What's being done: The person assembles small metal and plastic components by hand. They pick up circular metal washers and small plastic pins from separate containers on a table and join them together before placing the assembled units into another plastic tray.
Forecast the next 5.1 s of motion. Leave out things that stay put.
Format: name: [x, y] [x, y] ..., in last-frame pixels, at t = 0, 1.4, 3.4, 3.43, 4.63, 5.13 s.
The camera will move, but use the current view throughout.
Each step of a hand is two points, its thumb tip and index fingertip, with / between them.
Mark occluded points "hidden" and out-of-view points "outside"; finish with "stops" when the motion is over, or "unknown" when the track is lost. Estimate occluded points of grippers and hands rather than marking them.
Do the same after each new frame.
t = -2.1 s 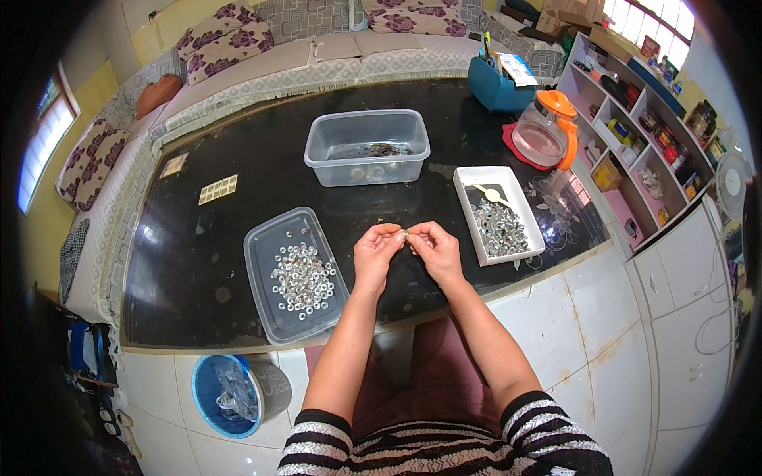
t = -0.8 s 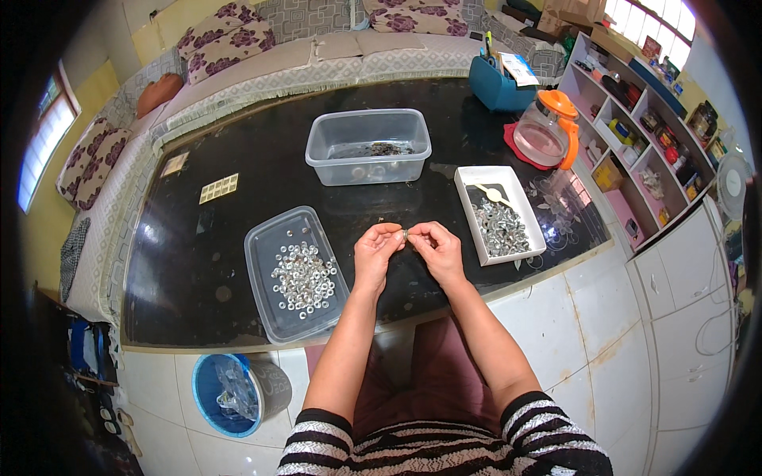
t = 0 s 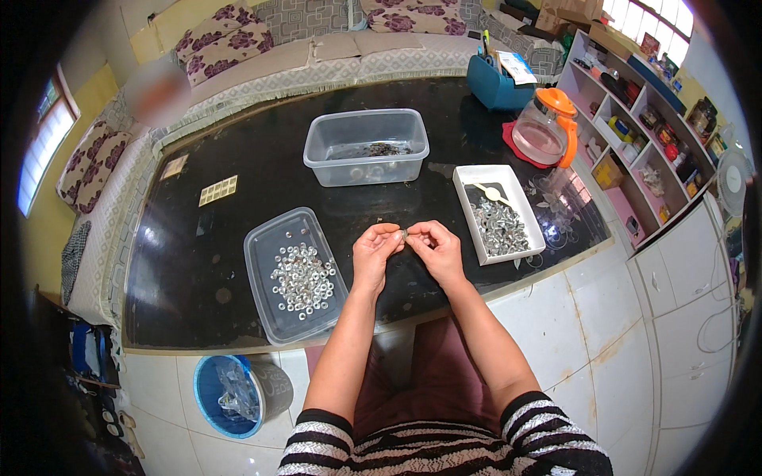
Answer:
left hand: [399, 234]/[397, 228] [403, 235]/[403, 231] [401, 240]/[399, 233] [401, 240]/[400, 233] [394, 199]/[395, 197] [410, 223]/[410, 221]
right hand: [411, 237]/[412, 231] [414, 235]/[414, 232] [419, 255]/[420, 251] [420, 255]/[421, 252] [415, 260]/[417, 256] [502, 225]/[502, 221]

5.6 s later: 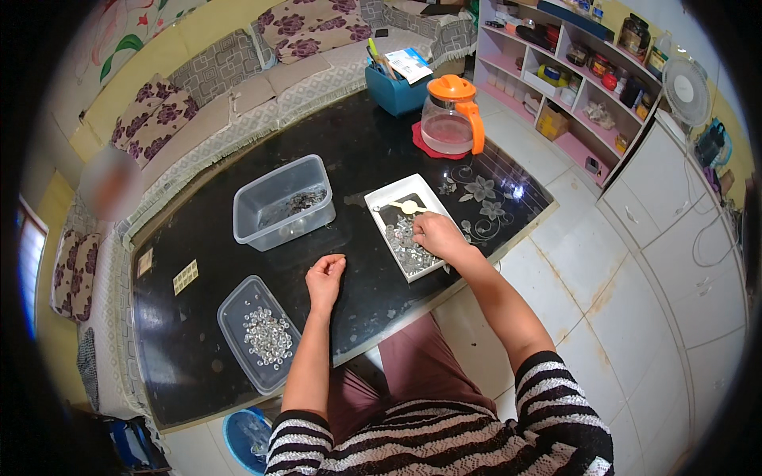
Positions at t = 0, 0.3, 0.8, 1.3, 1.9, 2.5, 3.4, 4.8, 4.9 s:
small silver bolt: hidden hidden [428, 223] [427, 220] [425, 219] [384, 249] [333, 274] stops
small silver nut: hidden hidden hidden hidden [400, 225] [363, 253] [331, 277] stops
left hand: [343, 260]/[342, 258] [344, 260]/[344, 257] [402, 241]/[398, 235] [409, 242]/[401, 240] [403, 228]/[399, 227] [357, 254]/[358, 248] [325, 278]/[320, 268] [329, 281]/[327, 275] [327, 282]/[324, 277]
right hand: [416, 239]/[420, 232] [424, 232]/[422, 230] [433, 227]/[427, 224] [431, 223]/[427, 220] [434, 222]/[427, 219] [390, 251]/[387, 244] [336, 276]/[335, 268] stops

